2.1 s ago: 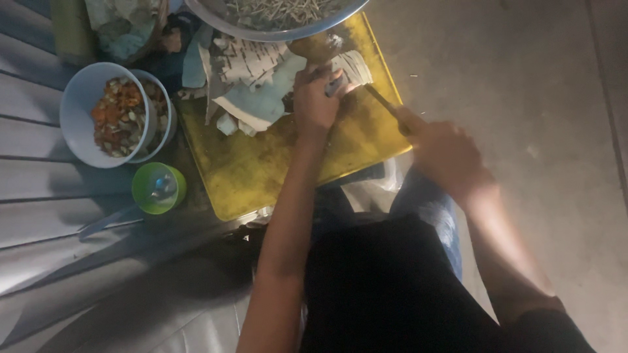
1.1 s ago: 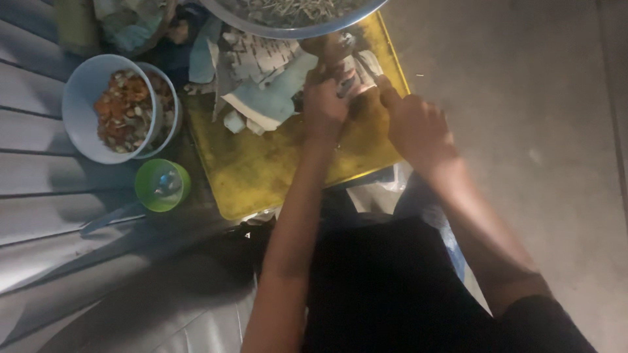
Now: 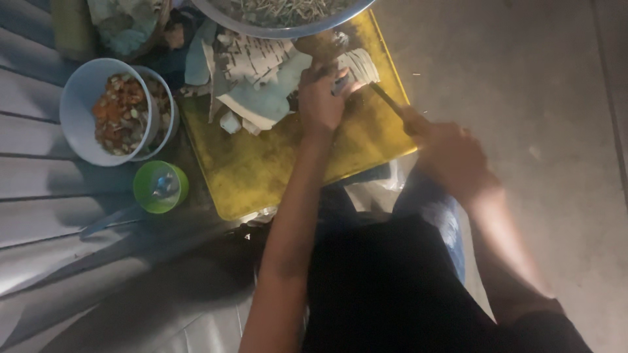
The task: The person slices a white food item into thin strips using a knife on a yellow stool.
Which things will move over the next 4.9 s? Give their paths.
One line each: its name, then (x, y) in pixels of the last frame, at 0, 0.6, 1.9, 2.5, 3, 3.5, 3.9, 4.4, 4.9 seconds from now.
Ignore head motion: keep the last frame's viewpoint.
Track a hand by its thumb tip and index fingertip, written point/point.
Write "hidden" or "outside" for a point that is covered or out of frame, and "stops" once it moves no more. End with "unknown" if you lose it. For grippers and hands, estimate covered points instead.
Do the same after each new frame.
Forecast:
kitchen knife: (391, 102) (367, 72) (367, 74) (377, 88) (388, 100) (367, 71) (365, 71) (365, 71) (368, 76)
right hand: (416, 137)/(401, 110) (392, 111)/(378, 83) (384, 106)/(376, 78) (399, 119)/(386, 92) (418, 141)/(401, 109) (397, 109)/(376, 76) (389, 106)/(376, 75) (385, 107)/(378, 76) (386, 115)/(379, 82)

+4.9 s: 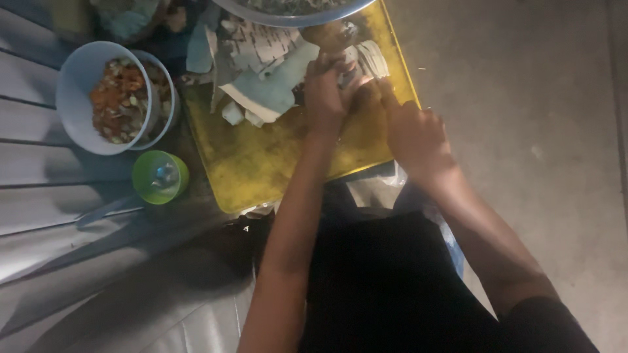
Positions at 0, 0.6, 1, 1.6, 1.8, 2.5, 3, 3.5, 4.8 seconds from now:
kitchen knife: (374, 72) (377, 78) (385, 93) (395, 90) (382, 76) (369, 64) (373, 72) (383, 87) (372, 66)
right hand: (391, 113)/(386, 78) (392, 120)/(388, 84) (402, 129)/(396, 97) (419, 132)/(411, 100) (403, 115)/(394, 82) (394, 102)/(381, 67) (392, 108)/(383, 74) (401, 123)/(395, 91) (394, 107)/(384, 74)

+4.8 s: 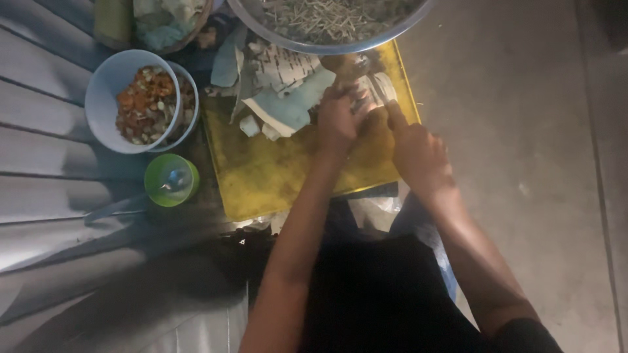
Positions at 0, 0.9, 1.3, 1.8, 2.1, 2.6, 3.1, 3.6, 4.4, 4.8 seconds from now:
kitchen knife: (383, 96) (384, 99) (388, 94) (387, 96) (389, 104) (398, 119) (403, 116) (384, 90) stops
right hand: (400, 135)/(393, 104) (391, 135)/(393, 107) (404, 130)/(398, 101) (400, 128)/(397, 100) (405, 137)/(395, 104) (414, 152)/(410, 124) (426, 155)/(415, 131) (398, 126)/(393, 94) (402, 126)/(390, 95) (394, 124)/(391, 95)

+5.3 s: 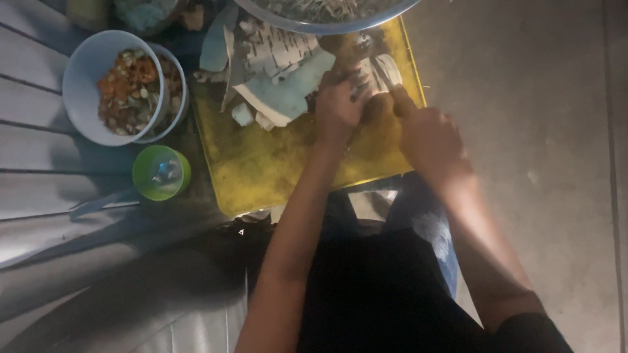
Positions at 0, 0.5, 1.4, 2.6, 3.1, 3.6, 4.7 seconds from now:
kitchen knife: (388, 81) (398, 101) (386, 80) (395, 103) (402, 115) (388, 81) (391, 98)
right hand: (407, 117)/(397, 89) (418, 134)/(407, 108) (401, 117)/(395, 82) (412, 136)/(403, 101) (425, 152)/(415, 122) (407, 126)/(398, 85) (407, 136)/(400, 98)

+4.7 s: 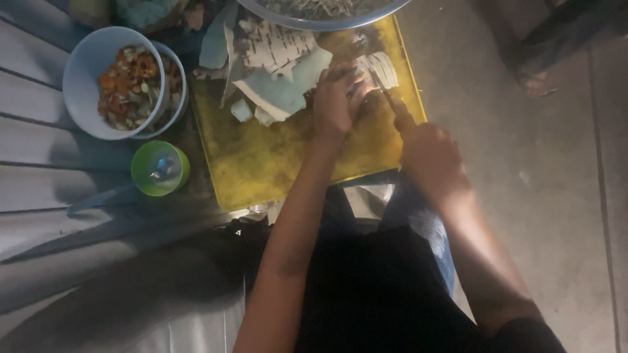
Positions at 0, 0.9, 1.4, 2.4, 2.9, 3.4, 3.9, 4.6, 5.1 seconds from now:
kitchen knife: (388, 96) (393, 91) (381, 79) (379, 81) (384, 86) (394, 105) (392, 84) (377, 76) (390, 102)
right hand: (403, 133)/(397, 97) (413, 130)/(403, 102) (396, 113)/(390, 82) (386, 114)/(390, 83) (392, 123)/(396, 91) (411, 146)/(407, 108) (412, 126)/(402, 91) (393, 112)/(388, 80) (406, 137)/(399, 100)

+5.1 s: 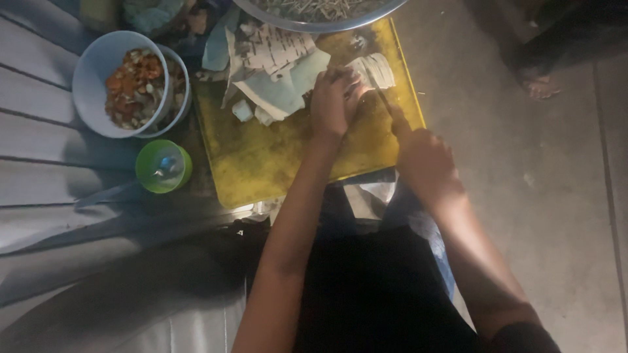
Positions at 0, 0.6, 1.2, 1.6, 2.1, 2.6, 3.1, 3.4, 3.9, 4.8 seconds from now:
kitchen knife: (386, 103) (391, 103) (374, 78) (374, 76) (377, 84) (389, 108) (387, 95) (374, 85) (372, 81) (391, 113)
right hand: (402, 138)/(395, 101) (408, 132)/(400, 106) (389, 113)/(385, 81) (381, 111)/(384, 84) (388, 117)/(386, 89) (410, 147)/(397, 107) (408, 133)/(393, 96) (394, 125)/(382, 90) (382, 117)/(386, 87) (410, 155)/(401, 117)

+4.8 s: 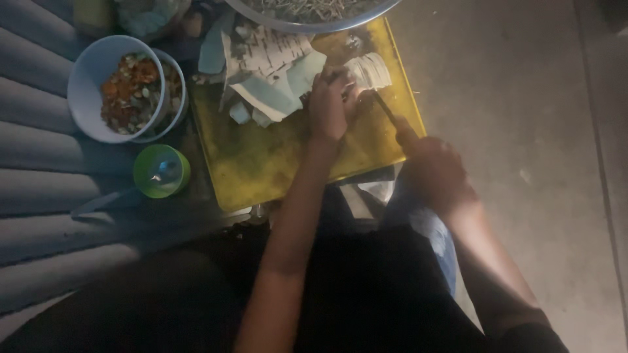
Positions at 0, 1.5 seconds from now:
kitchen knife: (388, 112) (371, 80)
right hand: (407, 153)/(397, 116) (385, 115)/(383, 81)

